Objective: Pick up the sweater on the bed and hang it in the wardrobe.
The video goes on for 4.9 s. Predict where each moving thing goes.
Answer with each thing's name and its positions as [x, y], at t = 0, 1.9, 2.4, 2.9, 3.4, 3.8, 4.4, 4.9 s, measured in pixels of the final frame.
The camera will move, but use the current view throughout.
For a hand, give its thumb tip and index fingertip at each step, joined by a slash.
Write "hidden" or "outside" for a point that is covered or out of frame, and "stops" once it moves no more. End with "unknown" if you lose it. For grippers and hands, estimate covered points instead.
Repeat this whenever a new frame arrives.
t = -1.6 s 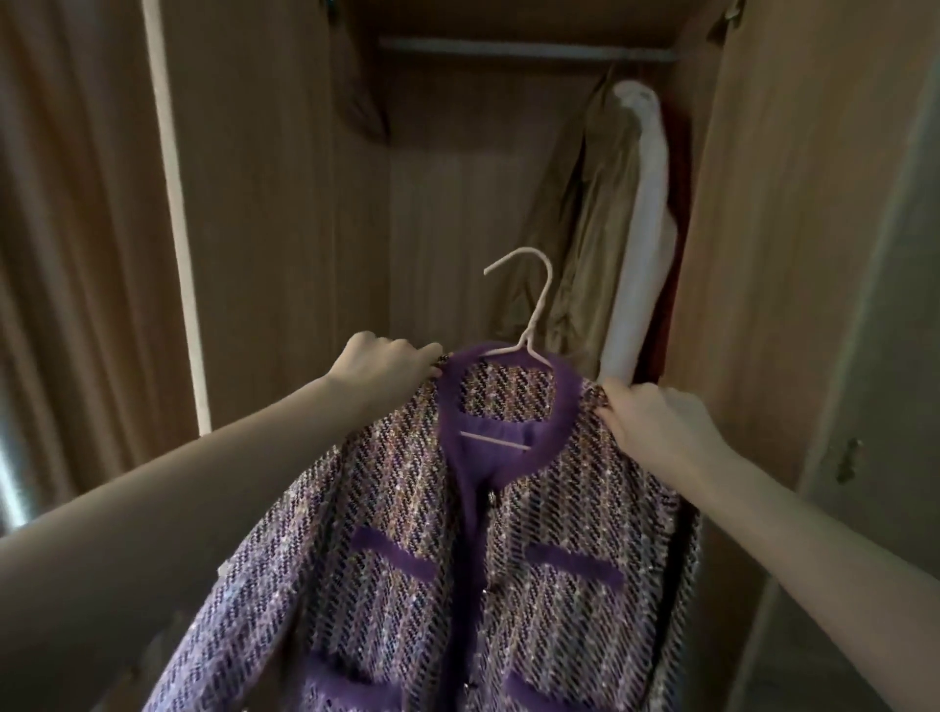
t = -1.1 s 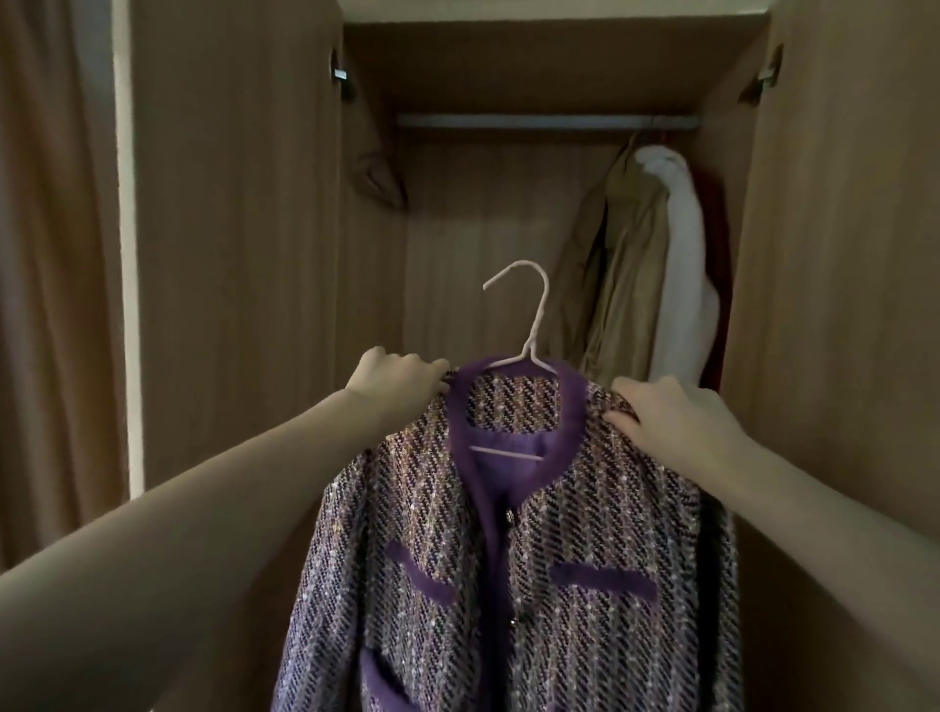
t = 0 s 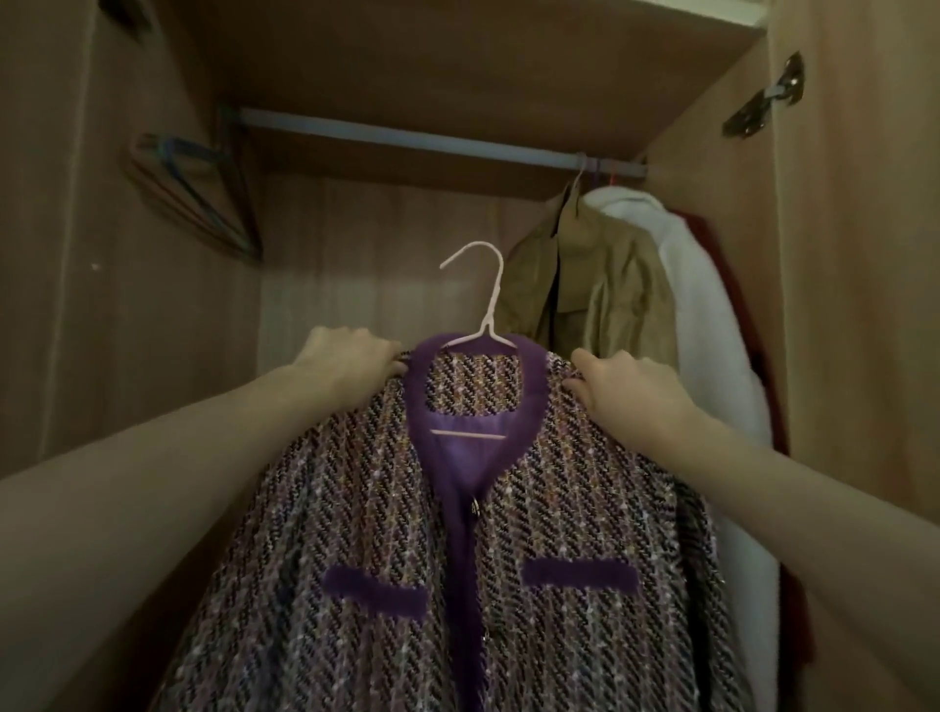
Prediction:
purple tweed cardigan on a hanger: [473, 558] [524, 344] [550, 359] [535, 376] [550, 381] stops
left hand: [410, 356]/[400, 351] [489, 259]/[487, 248] [517, 330]/[515, 318] [514, 378]/[510, 363] [459, 436]/[448, 407] [422, 511]/[406, 471] [449, 670]/[434, 580] outside

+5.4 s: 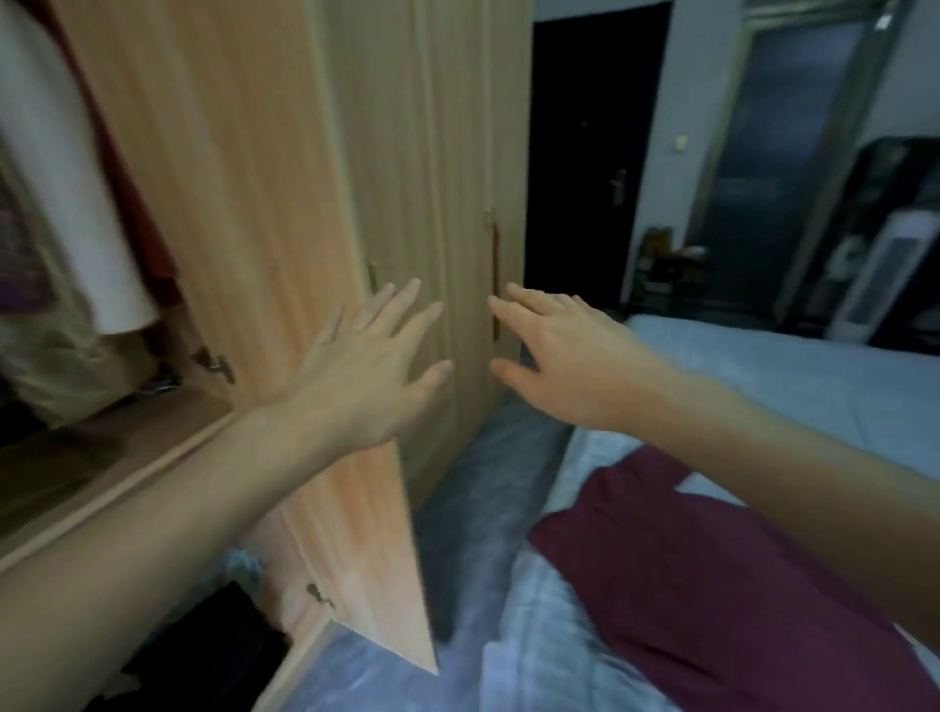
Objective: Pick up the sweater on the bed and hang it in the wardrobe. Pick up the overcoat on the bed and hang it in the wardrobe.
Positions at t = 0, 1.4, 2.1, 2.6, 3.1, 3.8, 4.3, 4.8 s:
maroon overcoat on a teal hanger: [720, 595] [720, 595] [719, 560] [770, 532] [846, 543] [931, 500] [825, 390] [671, 360]
left hand: [452, 353]/[439, 290] [607, 586]/[582, 582] [619, 562]/[608, 537] [784, 556]/[781, 529] [786, 425]/[791, 412] [845, 380]/[830, 382] [854, 280]/[807, 250] [640, 240]/[586, 196]
right hand: [489, 357]/[491, 287] [682, 594]/[688, 555] [689, 567]/[690, 556] [743, 518]/[728, 510] [869, 472]/[861, 495] outside outside [726, 219]/[742, 227]

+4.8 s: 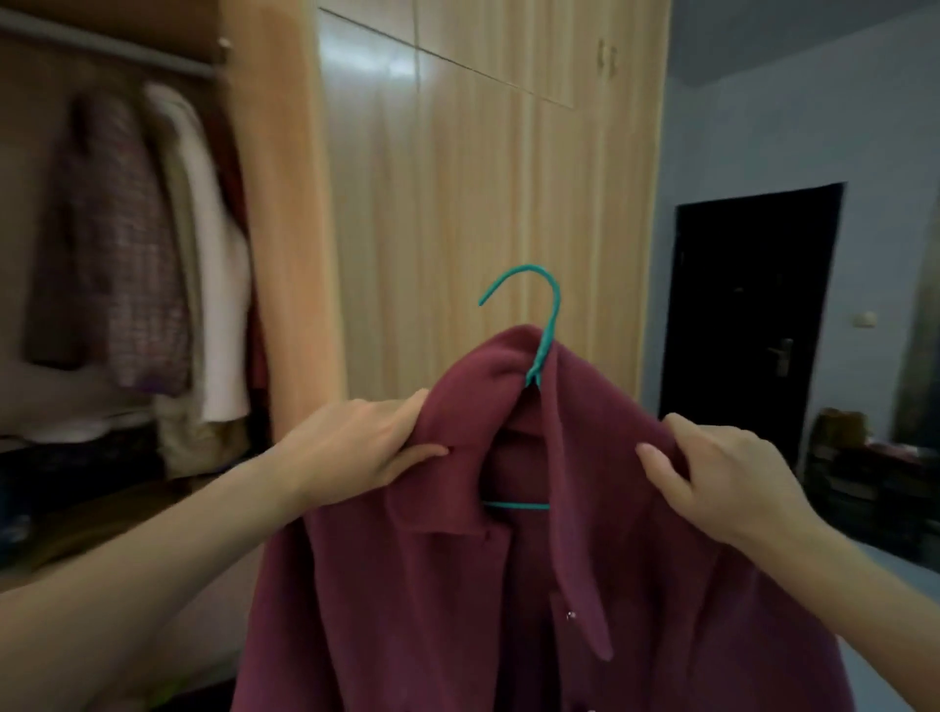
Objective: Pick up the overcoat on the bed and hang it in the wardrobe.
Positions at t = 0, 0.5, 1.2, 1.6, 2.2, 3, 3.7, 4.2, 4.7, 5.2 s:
maroon overcoat on a teal hanger: [529, 595] outside outside outside outside [51, 247] [164, 205] [163, 236] [150, 267] [150, 267]
left hand: [452, 454]/[447, 401] outside outside outside outside outside [69, 95]/[65, 90] [102, 160]/[107, 150] [109, 346]/[112, 322] [107, 417]/[108, 384]
right hand: [640, 447]/[684, 460] [198, 454]/[245, 445] outside/[33, 351] [45, 317]/[78, 316] [65, 245]/[45, 218] [82, 141]/[80, 128] [96, 66]/[100, 64] [103, 99]/[114, 95] [137, 296]/[140, 263] [165, 428]/[167, 391]

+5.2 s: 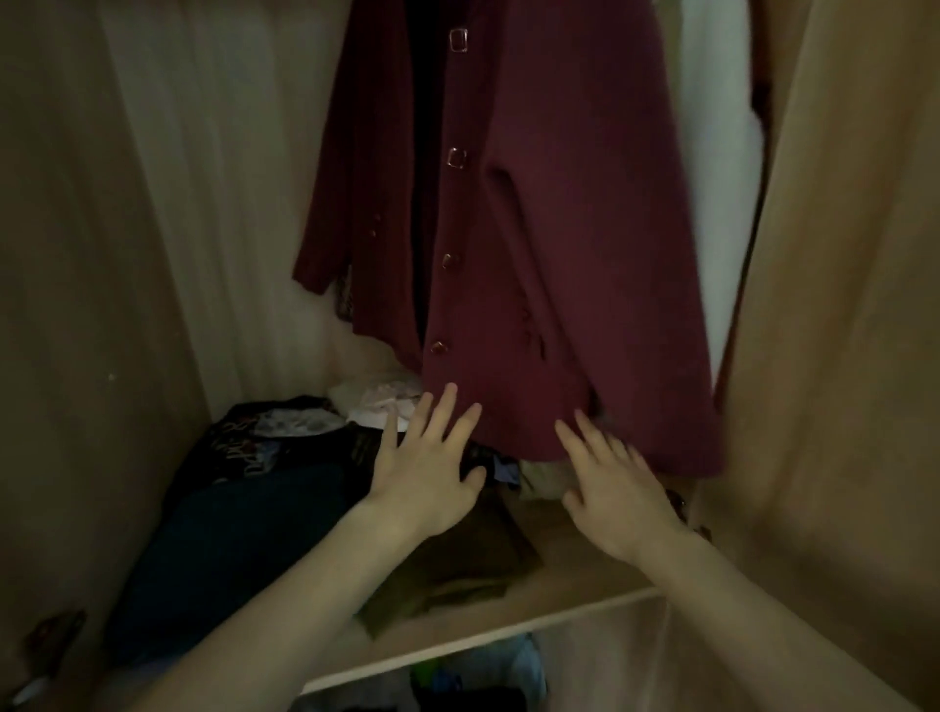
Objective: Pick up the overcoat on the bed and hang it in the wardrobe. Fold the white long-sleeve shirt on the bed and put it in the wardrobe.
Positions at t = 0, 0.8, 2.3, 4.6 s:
left hand: [486, 461]/[478, 395] outside/[772, 618] unknown
right hand: [561, 485]/[558, 414] outside/[915, 690] unknown

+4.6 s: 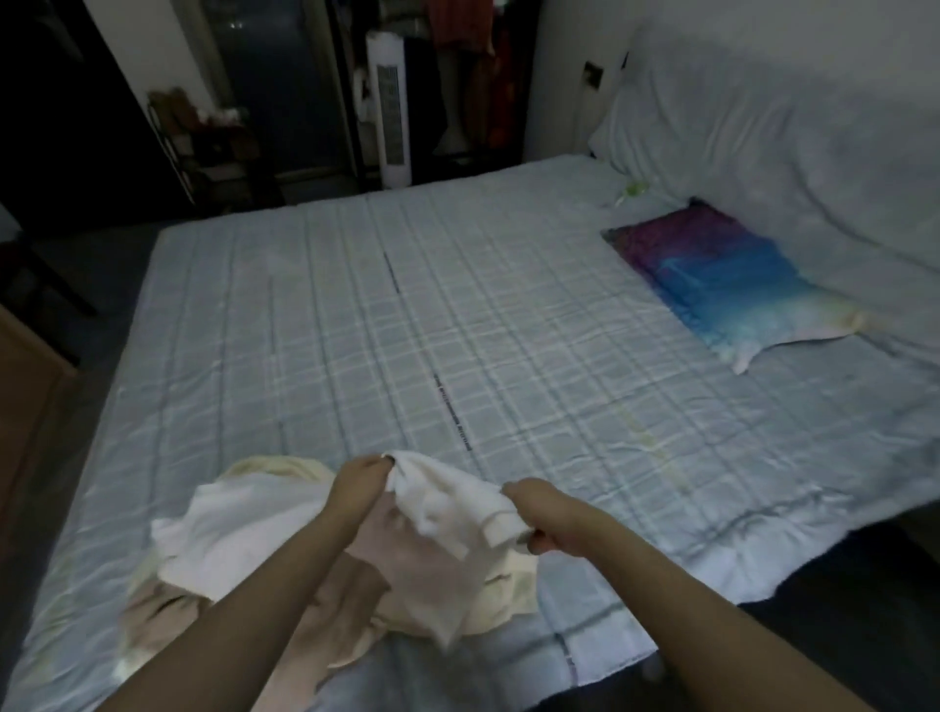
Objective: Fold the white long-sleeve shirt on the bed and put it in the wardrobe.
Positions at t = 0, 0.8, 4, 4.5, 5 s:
white long-sleeve shirt: [411, 529] [670, 450] [575, 288] [579, 36] [593, 320]
left hand: [387, 463]/[401, 468] [733, 383]/[714, 378] [489, 206]/[492, 200] outside [537, 401]/[528, 405]
right hand: [503, 500]/[506, 512] [711, 336]/[696, 361] [638, 185]/[637, 187] outside [699, 328]/[680, 314]

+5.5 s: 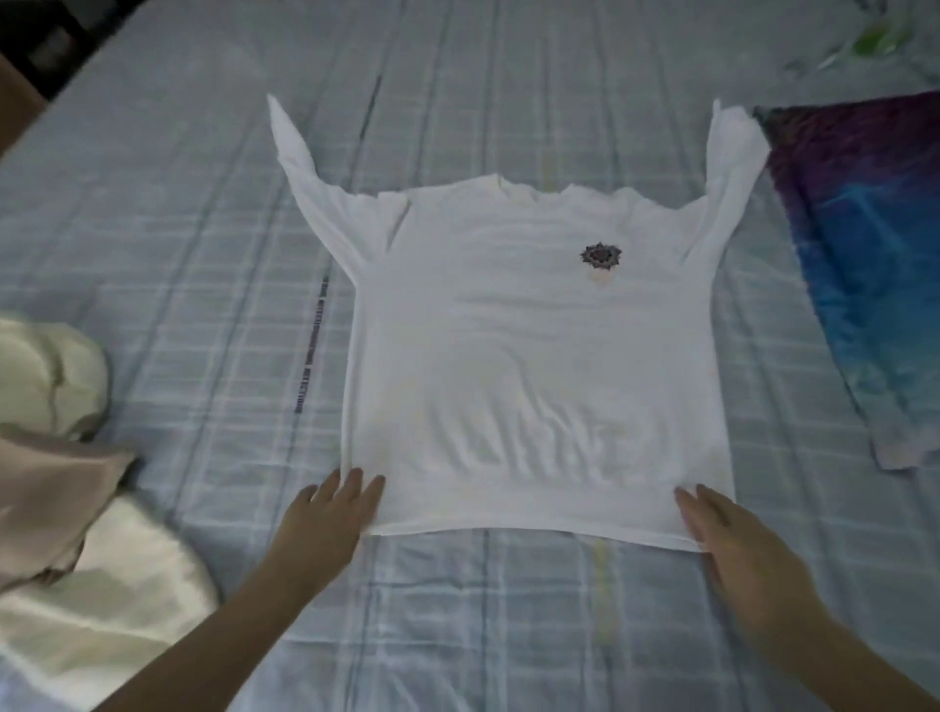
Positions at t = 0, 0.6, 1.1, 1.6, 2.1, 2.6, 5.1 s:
white long-sleeve shirt: [532, 360] [538, 397] [532, 463] [532, 463] [532, 463] [578, 326] [569, 326]
left hand: [339, 543]/[361, 499] [273, 668]/[337, 587] outside/[344, 661] [544, 438]/[556, 396] [637, 327]/[629, 291] [632, 330]/[624, 293] [533, 219]/[576, 244]
right hand: [724, 571]/[687, 509] [786, 674]/[722, 597] outside/[729, 699] [650, 440]/[660, 404] [653, 454]/[671, 412] [710, 356]/[701, 357] [646, 227]/[661, 223]

